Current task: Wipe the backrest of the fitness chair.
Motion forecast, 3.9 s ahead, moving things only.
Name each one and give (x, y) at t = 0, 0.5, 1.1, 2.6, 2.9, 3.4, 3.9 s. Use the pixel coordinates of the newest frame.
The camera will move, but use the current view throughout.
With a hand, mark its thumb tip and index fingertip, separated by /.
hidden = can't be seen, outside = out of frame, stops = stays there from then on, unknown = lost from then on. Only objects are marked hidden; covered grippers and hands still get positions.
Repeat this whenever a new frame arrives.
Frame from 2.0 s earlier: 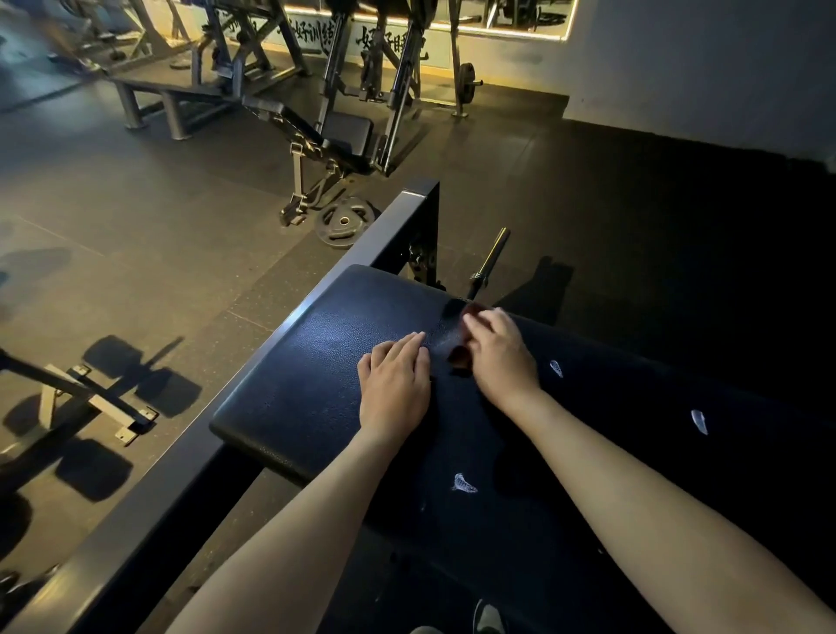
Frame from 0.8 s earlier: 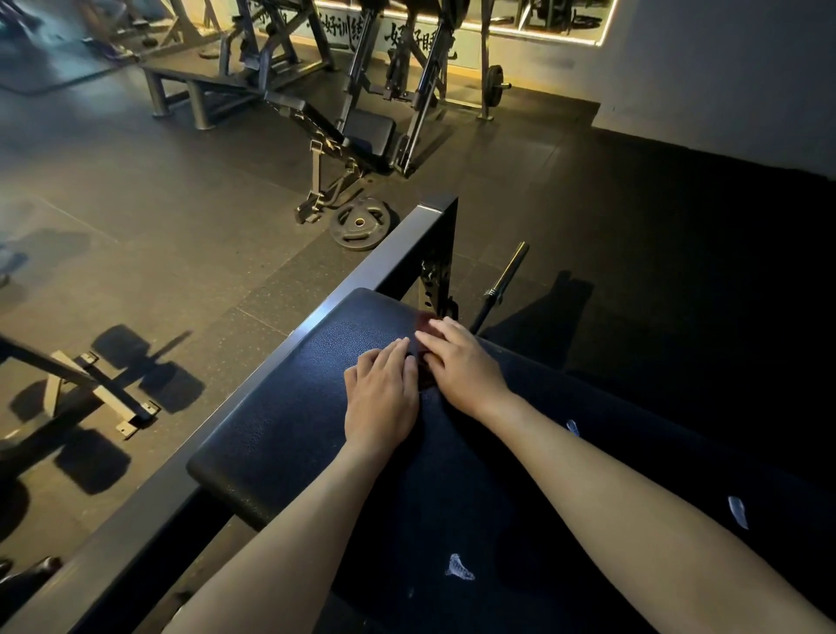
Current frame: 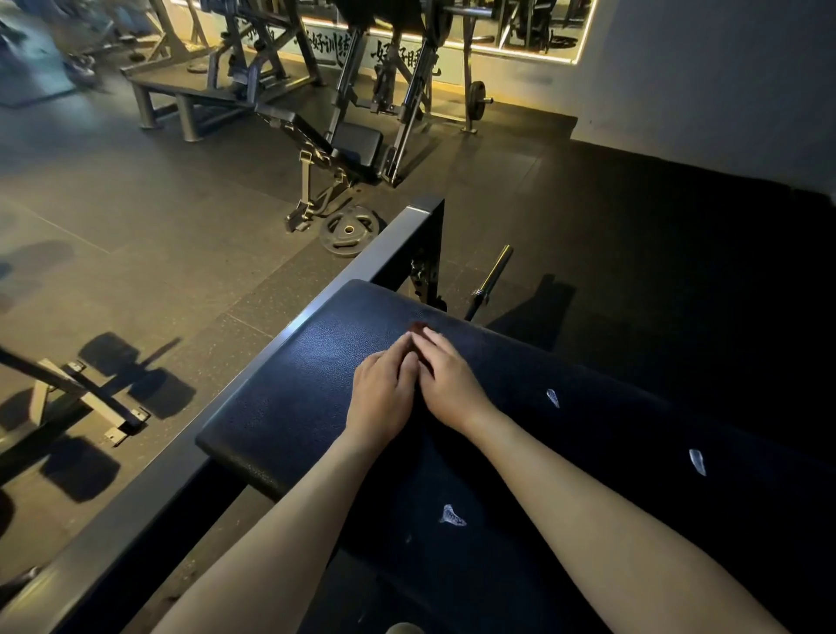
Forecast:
dark red cleaning cloth: (417, 332) (405, 337) (422, 314) (463, 321) (493, 352) (452, 352) (422, 346)
left hand: (411, 354)/(417, 334) (397, 325)/(396, 306) (416, 323)/(413, 302) (467, 346)/(474, 323) (484, 365)/(496, 337) (427, 366)/(424, 345) (404, 367)/(400, 348)
right hand: (417, 357)/(413, 330) (458, 345)/(461, 328) (465, 341)/(466, 325) (486, 358)/(486, 337) (500, 348)/(504, 328) (458, 340)/(455, 326) (419, 340)/(413, 324)

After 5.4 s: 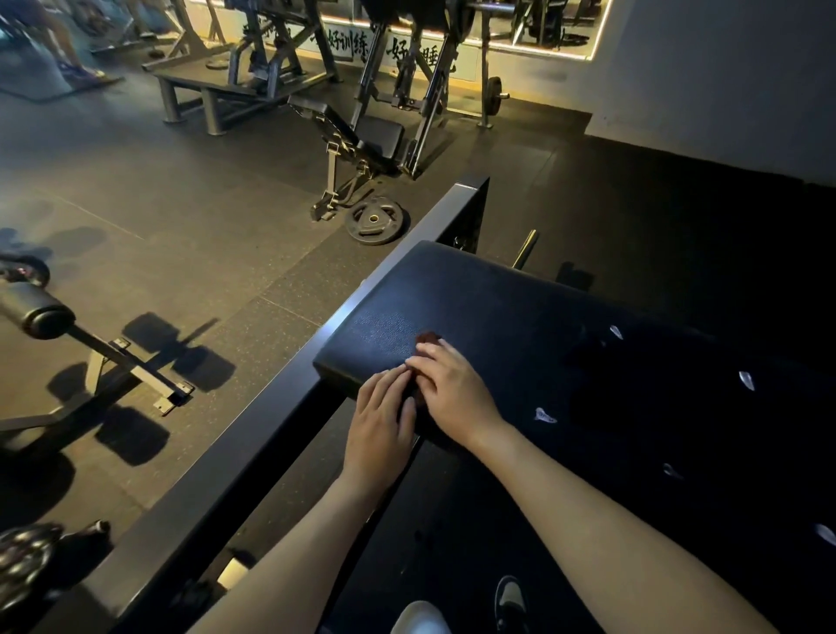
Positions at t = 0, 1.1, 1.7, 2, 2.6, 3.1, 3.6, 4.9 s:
dark red cleaning cloth: (427, 345) (456, 367) (433, 375) (471, 388) (506, 424) (527, 427) (540, 424) (568, 437)
left hand: (410, 398)/(405, 373) (405, 397)/(409, 377) (402, 397)/(410, 377) (409, 402)/(411, 378) (530, 456)/(525, 427) (533, 458)/(529, 431) (545, 454)/(540, 428) (576, 475)/(566, 433)
right hand: (421, 371)/(409, 358) (440, 395)/(436, 375) (421, 410)/(410, 385) (462, 421)/(451, 389) (567, 437)/(557, 414) (576, 444)/(562, 420) (576, 443)/(567, 420) (590, 473)/(571, 433)

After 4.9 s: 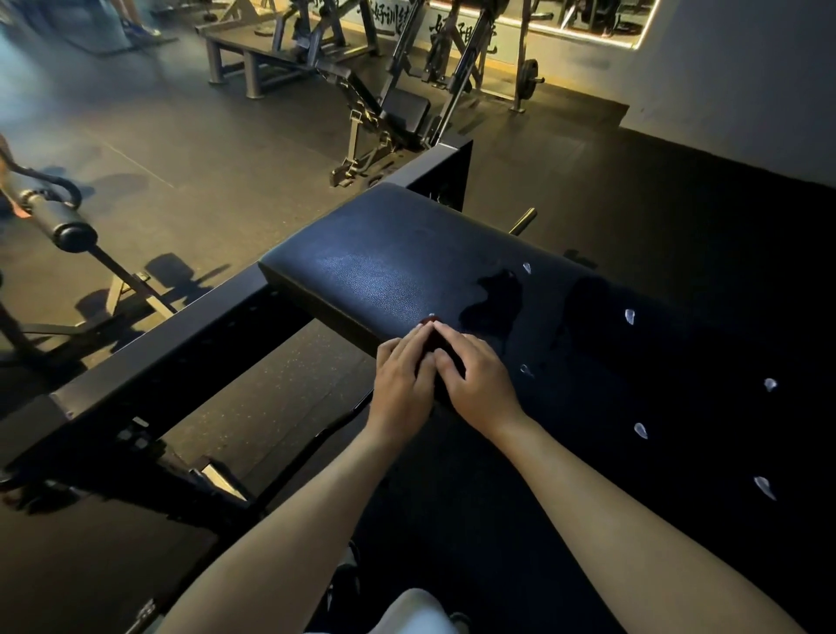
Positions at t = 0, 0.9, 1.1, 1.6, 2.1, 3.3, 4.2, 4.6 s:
dark red cleaning cloth: (430, 323) (396, 325) (437, 331) (425, 337) (397, 319) (437, 319) (463, 302) (464, 289)
left hand: (429, 353)/(432, 323) (387, 342)/(397, 327) (383, 337)/(390, 318) (383, 337)/(389, 319) (380, 331)/(392, 318) (396, 335)/(398, 313) (447, 312)/(451, 295) (455, 301)/(450, 284)
right hand: (440, 351)/(436, 323) (395, 346)/(392, 332) (447, 318)/(451, 299) (441, 328)/(441, 305) (393, 354)/(387, 326) (440, 331)/(444, 306) (469, 325)/(470, 300) (466, 311)/(460, 291)

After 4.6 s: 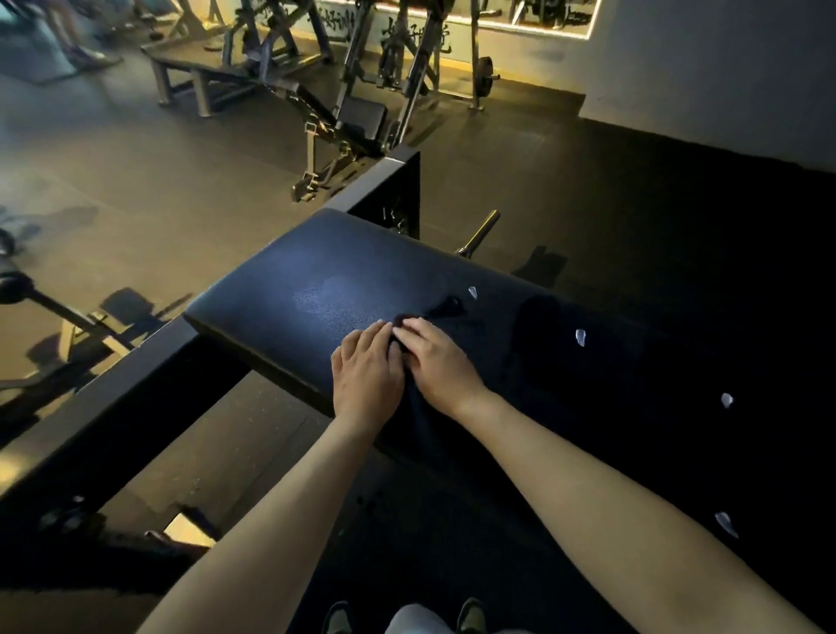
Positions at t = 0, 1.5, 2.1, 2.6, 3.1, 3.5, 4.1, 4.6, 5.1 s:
dark red cleaning cloth: (402, 327) (381, 323) (326, 338) (262, 341) (205, 329) (261, 335) (320, 368) (372, 390) (442, 327)
left hand: (392, 342)/(387, 322) (325, 379)/(322, 358) (305, 390)/(300, 363) (253, 369)/(252, 345) (220, 347)/(201, 323) (264, 357)/(261, 333) (321, 386)/(316, 363) (369, 406)/(362, 384) (431, 344)/(436, 331)
right hand: (405, 351)/(399, 328) (384, 330)/(379, 309) (329, 366)/(319, 339) (268, 351)/(262, 331) (253, 346)/(250, 328) (293, 350)/(292, 333) (358, 382)/(357, 362) (392, 408)/(382, 380) (450, 330)/(441, 307)

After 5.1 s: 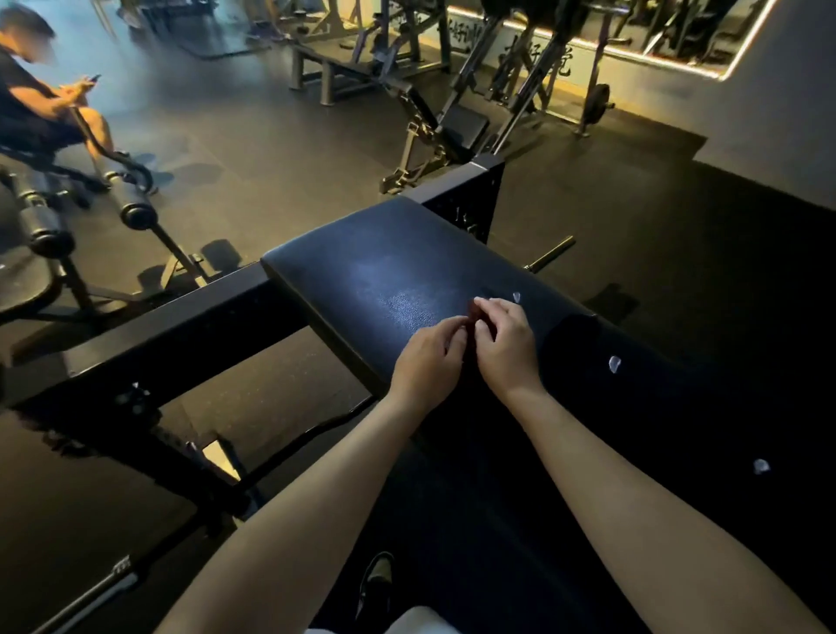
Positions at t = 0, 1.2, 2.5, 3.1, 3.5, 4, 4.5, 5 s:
dark red cleaning cloth: (475, 318) (496, 298) (509, 311) (501, 316) (500, 313) (508, 287) (473, 301) (432, 316)
left hand: (460, 329)/(469, 320) (479, 300)/(480, 284) (483, 296)/(479, 284) (483, 298)/(482, 286) (482, 295)/(479, 282) (479, 285)/(476, 274) (448, 297)/(446, 291) (397, 325)/(400, 310)
right hand: (482, 322)/(480, 300) (495, 309)/(491, 292) (516, 294)/(519, 274) (508, 309)/(506, 291) (505, 305)/(502, 284) (519, 268)/(524, 253) (478, 288)/(478, 270) (432, 309)/(431, 291)

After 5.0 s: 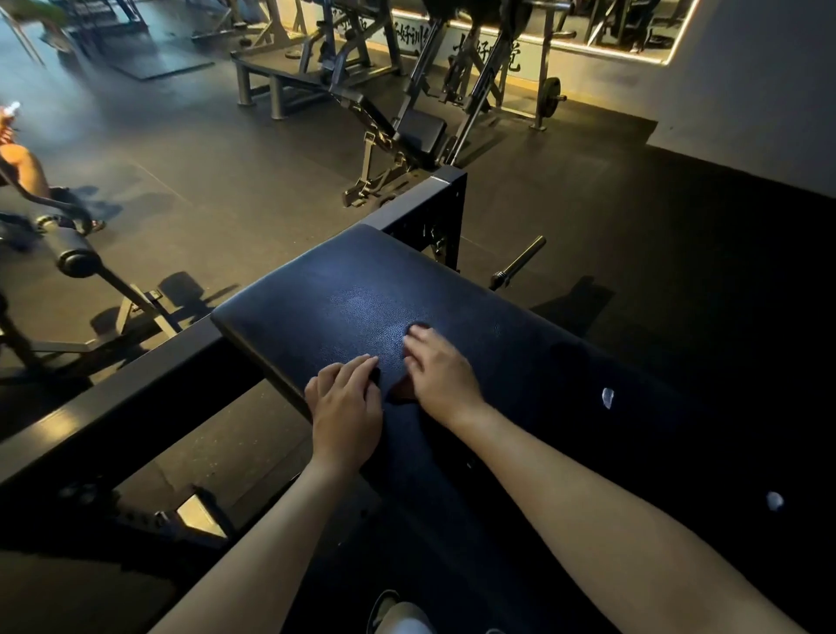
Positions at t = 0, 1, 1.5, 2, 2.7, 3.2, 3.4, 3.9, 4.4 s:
dark red cleaning cloth: (409, 363) (397, 380) (487, 353) (505, 333) (493, 327) (560, 340) (525, 335) (510, 338) (466, 376)
left hand: (370, 383)/(372, 361) (364, 396)/(368, 371) (447, 387)/(446, 361) (474, 363)/(470, 341) (489, 340)/(481, 323) (505, 352)/(501, 330) (506, 354)/(503, 333) (494, 353)/(496, 338) (442, 395)/(436, 376)
right hand: (408, 357)/(404, 335) (405, 376)/(399, 353) (498, 353)/(492, 331) (516, 330)/(513, 308) (501, 339)/(492, 318) (572, 338)/(571, 316) (521, 357)/(515, 333) (515, 356)/(508, 331) (482, 374)/(469, 354)

